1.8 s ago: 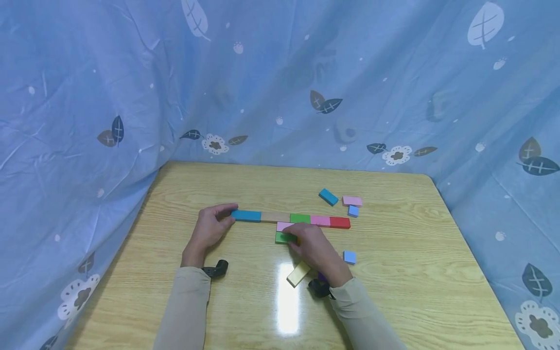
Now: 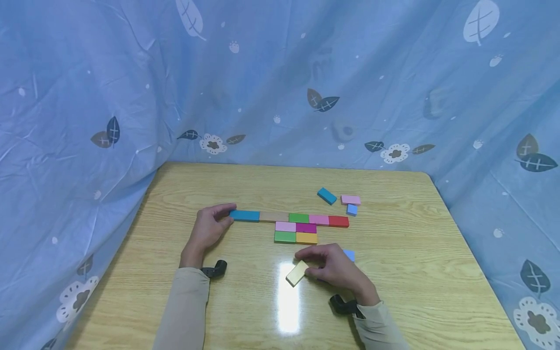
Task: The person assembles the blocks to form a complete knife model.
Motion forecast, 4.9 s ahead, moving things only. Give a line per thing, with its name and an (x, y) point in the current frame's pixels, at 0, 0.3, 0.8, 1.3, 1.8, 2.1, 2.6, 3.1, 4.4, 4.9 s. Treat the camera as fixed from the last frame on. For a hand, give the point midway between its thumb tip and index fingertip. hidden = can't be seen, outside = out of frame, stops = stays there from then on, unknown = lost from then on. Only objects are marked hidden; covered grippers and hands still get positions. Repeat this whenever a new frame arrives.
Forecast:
pale yellow rectangular block: (297, 273) (294, 267) (285, 254) (285, 255) (284, 249) stops
right hand: (302, 267) (300, 266) (291, 257) (287, 257) (286, 251) (286, 251) (287, 251) (298, 249) (343, 277) (341, 279)

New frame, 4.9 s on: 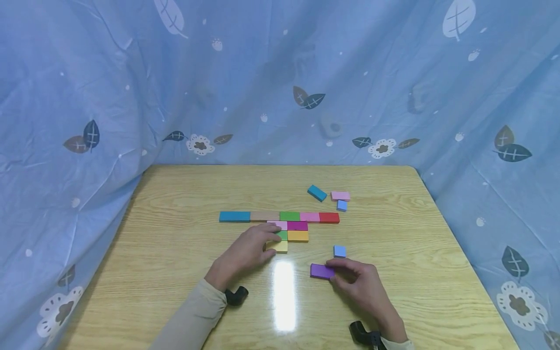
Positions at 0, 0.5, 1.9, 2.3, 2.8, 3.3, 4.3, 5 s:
purple rectangular block: (322, 272) (322, 266) (300, 247) stops
right hand: (331, 274) (332, 268) (307, 249) (304, 250) (304, 249) (305, 245) (355, 185) (349, 192)

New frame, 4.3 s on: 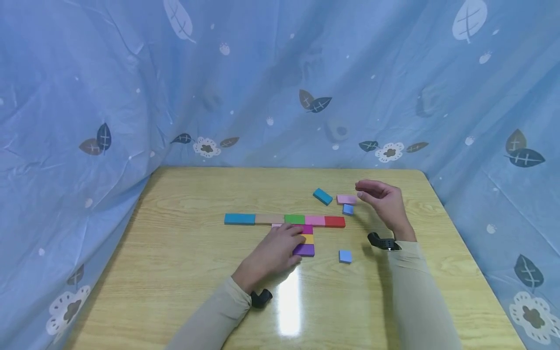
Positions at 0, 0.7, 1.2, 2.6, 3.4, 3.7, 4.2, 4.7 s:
light pink rectangular block: (347, 199) (346, 199) (346, 199) (353, 222) (326, 229) stops
right hand: (361, 188) (355, 196) (355, 196) (364, 221) (335, 228) (331, 229) stops

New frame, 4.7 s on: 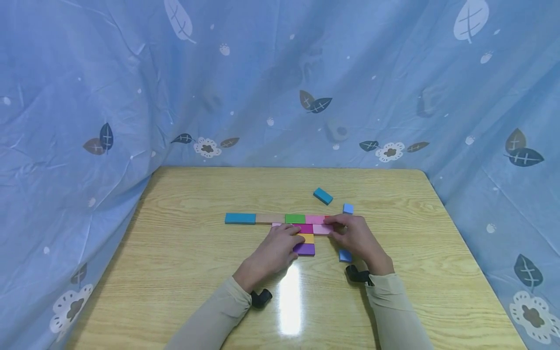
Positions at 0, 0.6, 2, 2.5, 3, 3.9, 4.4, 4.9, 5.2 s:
short teal rectangular block: (323, 196) (323, 196) (324, 197) (335, 202) (343, 230) (325, 239) stops
right hand: (328, 230) (343, 195) (332, 196) (345, 202) (353, 230) (333, 239) (332, 239) (336, 232) (355, 208)

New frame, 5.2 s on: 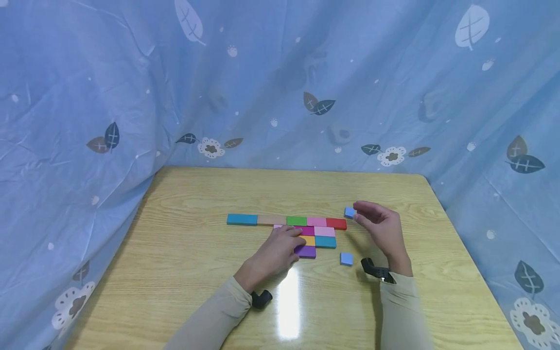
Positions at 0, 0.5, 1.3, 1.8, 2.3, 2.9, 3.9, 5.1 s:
small light blue square block: (350, 212) (350, 212) (350, 212) (347, 223) (341, 232) stops
right hand: (357, 211) (356, 207) (356, 210) (351, 222) (346, 231) (343, 232) (361, 244) (348, 254)

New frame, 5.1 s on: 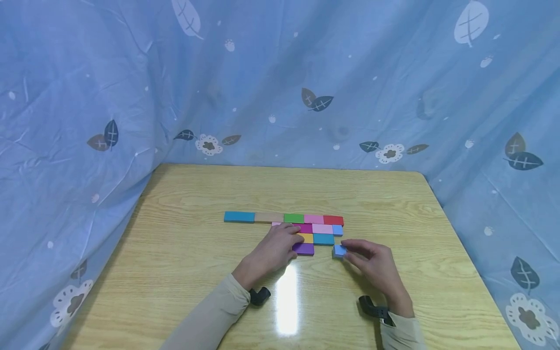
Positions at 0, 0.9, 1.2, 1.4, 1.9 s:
small light blue square block: (339, 251) (321, 248) stops
right hand: (346, 251) (324, 249) stops

